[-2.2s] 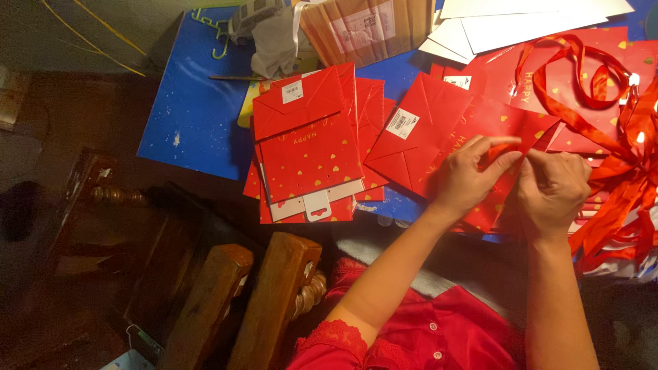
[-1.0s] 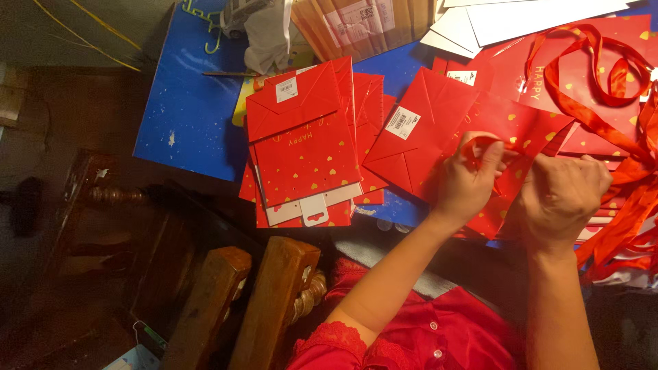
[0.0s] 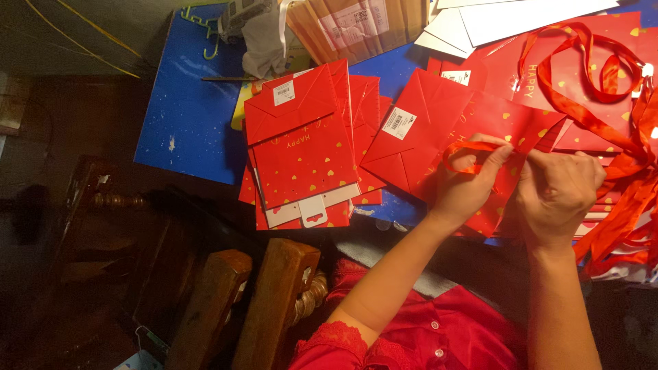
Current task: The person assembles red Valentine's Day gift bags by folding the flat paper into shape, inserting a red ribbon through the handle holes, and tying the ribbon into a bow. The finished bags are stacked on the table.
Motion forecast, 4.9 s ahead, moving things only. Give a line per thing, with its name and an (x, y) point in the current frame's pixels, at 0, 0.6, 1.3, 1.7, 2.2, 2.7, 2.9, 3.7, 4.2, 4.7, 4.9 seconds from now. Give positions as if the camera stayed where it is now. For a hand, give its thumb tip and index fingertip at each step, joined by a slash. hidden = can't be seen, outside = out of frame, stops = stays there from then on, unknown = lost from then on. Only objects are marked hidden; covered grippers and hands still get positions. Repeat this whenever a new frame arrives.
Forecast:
red satin ribbon handle: (455, 150) (468, 138) (455, 148) (451, 149) (445, 145) (454, 123) (454, 123) (432, 126) (436, 119) stops
left hand: (509, 146)/(507, 151) (509, 151)/(499, 150) (504, 149)/(511, 151) (503, 149)/(508, 154) (497, 145)/(501, 149) (470, 157)/(437, 122) (445, 155)/(436, 140) (497, 164)/(494, 157) (486, 158)/(494, 143) (496, 168)/(496, 159) (497, 168)/(497, 160)
right hand: (529, 170)/(530, 167) (533, 171)/(533, 169) (531, 161)/(534, 159) (527, 167)/(530, 162) (528, 164)/(531, 161) (537, 176)/(538, 171) (534, 168)/(534, 163) (504, 169)/(511, 166) (508, 174)/(513, 173) (519, 172)/(527, 174) (537, 163)/(541, 166)

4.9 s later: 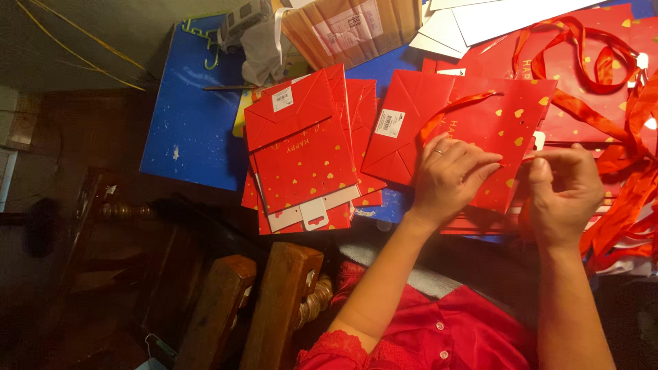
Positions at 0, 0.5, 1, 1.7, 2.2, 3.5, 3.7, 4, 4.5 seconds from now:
red satin ribbon handle: (435, 119) (435, 120) (438, 118) (441, 125) (446, 125) (405, 153) (409, 154) (413, 153) (488, 163)
left hand: (497, 165)/(496, 158) (495, 167)/(495, 159) (498, 167)/(497, 159) (495, 164)/(495, 155) (497, 163)/(497, 152) (483, 161)/(488, 151) stops
right hand: (538, 159)/(541, 161) (511, 170)/(528, 156) (520, 164)/(523, 166) (524, 170)/(536, 152) (533, 159)/(541, 156) (510, 172)/(514, 166) (528, 163)/(531, 161) (534, 171)/(535, 154) (524, 170)/(530, 170)

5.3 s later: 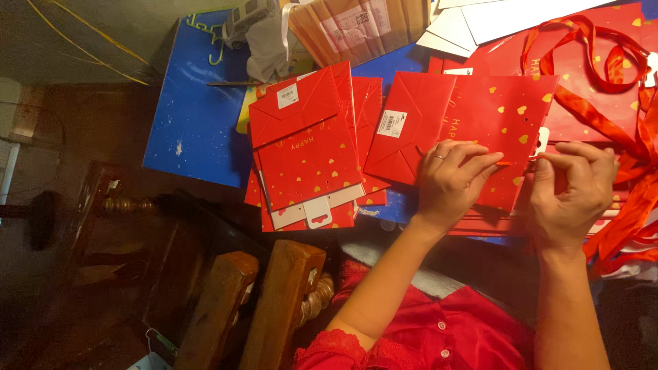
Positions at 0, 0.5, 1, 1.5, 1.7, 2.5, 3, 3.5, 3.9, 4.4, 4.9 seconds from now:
red satin ribbon handle: (502, 163) (501, 164) (503, 164) (511, 163) (539, 164) (547, 171) (530, 174) (543, 175) (549, 180) (559, 181) (558, 181)
left hand: (499, 165)/(497, 154) (496, 164)/(494, 155) (494, 164)/(495, 157) (494, 166)/(494, 157) (493, 164)/(494, 157) (493, 163)/(494, 156) (488, 162)/(490, 151) (491, 164)/(493, 154) (501, 174)/(495, 165) (501, 171)/(493, 165) (490, 175)/(497, 167)
right hand: (539, 170)/(544, 164) (520, 175)/(524, 178) (526, 171)/(534, 162) (540, 175)/(541, 173) (540, 173)/(548, 162) (537, 173)/(542, 170) (515, 179)/(524, 172) (538, 176)/(540, 178) (546, 179)/(545, 183) (554, 176)/(551, 179) (545, 177)/(542, 169)

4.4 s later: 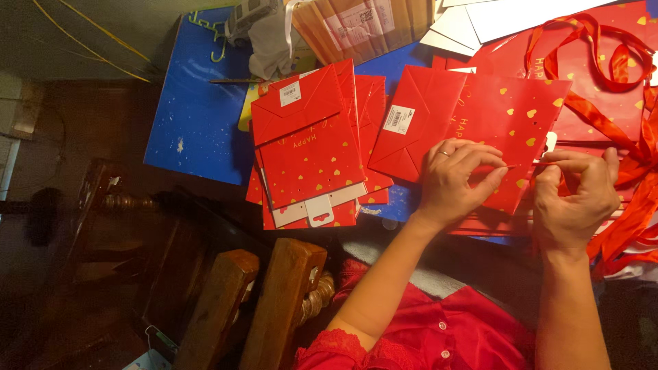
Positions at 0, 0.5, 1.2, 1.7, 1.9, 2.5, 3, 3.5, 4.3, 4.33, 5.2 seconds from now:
red Valentine's gift bag: (468, 137) (466, 138) (468, 140) (466, 139) (470, 140) (475, 137) (483, 141) (488, 138) (492, 135) (492, 136) (486, 137)
red satin ribbon handle: (563, 181) (561, 182) (573, 172) (568, 170) (568, 170) hidden hidden hidden hidden hidden hidden
left hand: (505, 170)/(497, 165) (493, 174)/(501, 167) (501, 184)/(511, 170) (504, 187)/(506, 174) (507, 189)/(510, 177) (512, 182)/(513, 170) (457, 155)/(429, 118) (455, 151)/(444, 132) (454, 145)/(452, 132) (454, 145)/(452, 132) (457, 151)/(452, 134)
right hand: (558, 176)/(555, 179) (548, 177)/(546, 169) (551, 190)/(532, 172) (548, 184)/(525, 177) (548, 183)/(529, 185) (644, 151)/(635, 139) (497, 132)/(496, 128) (487, 119)/(490, 119) (488, 119)/(490, 120) (487, 120)/(490, 121) (483, 128)/(485, 130)

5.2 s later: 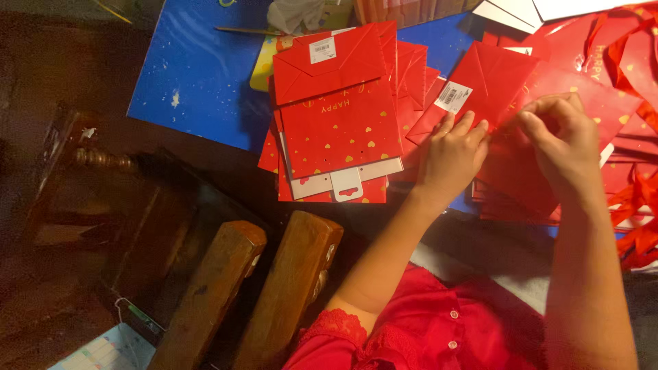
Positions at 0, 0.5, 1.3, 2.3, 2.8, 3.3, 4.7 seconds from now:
red Valentine's gift bag: (519, 127) (516, 130) (504, 143) (479, 132) (479, 132) (479, 132) (505, 128)
left hand: (489, 138)/(485, 120) (482, 146)/(477, 127) (477, 157)/(480, 135) (623, 291)/(654, 268) (606, 289)/(650, 278) (387, 185)/(381, 166) (539, 180)/(540, 138)
right hand: (524, 116)/(525, 118) (531, 262)/(535, 270) (646, 296)/(648, 305) outside (648, 311)/(625, 315) (403, 200)/(407, 176) (553, 191)/(568, 168)

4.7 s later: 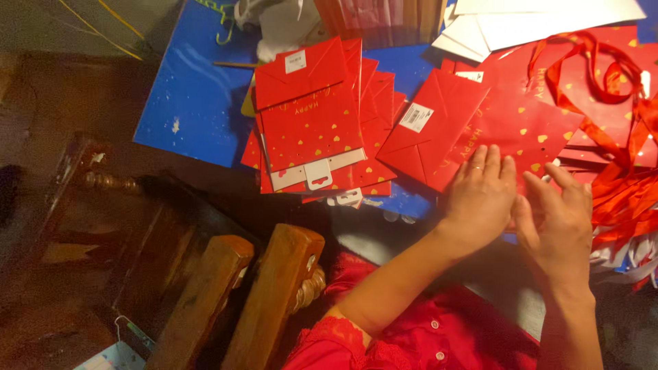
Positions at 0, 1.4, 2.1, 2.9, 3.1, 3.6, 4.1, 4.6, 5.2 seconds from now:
red Valentine's gift bag: (478, 144) (496, 148) (483, 149) (430, 139) (445, 150) (511, 152) (490, 167) (457, 132) (321, 117)
white cardboard insert: hidden hidden hidden outside (512, 4) stops
left hand: (509, 191)/(507, 152) (437, 132)/(445, 124) (399, 136)/(424, 103) (354, 125)/(368, 90) (380, 135)/(398, 102) (465, 182)/(463, 142) (440, 140)/(413, 83) (399, 106)/(379, 66) (393, 117)/(391, 94)
right hand: (518, 200)/(529, 177) (449, 162)/(449, 142) (437, 155)/(422, 121) (585, 39)/(576, 38) (546, 74)/(557, 33) (592, 111)/(589, 78) (592, 126)/(566, 122) (567, 115)/(576, 76) (455, 153)/(452, 132)

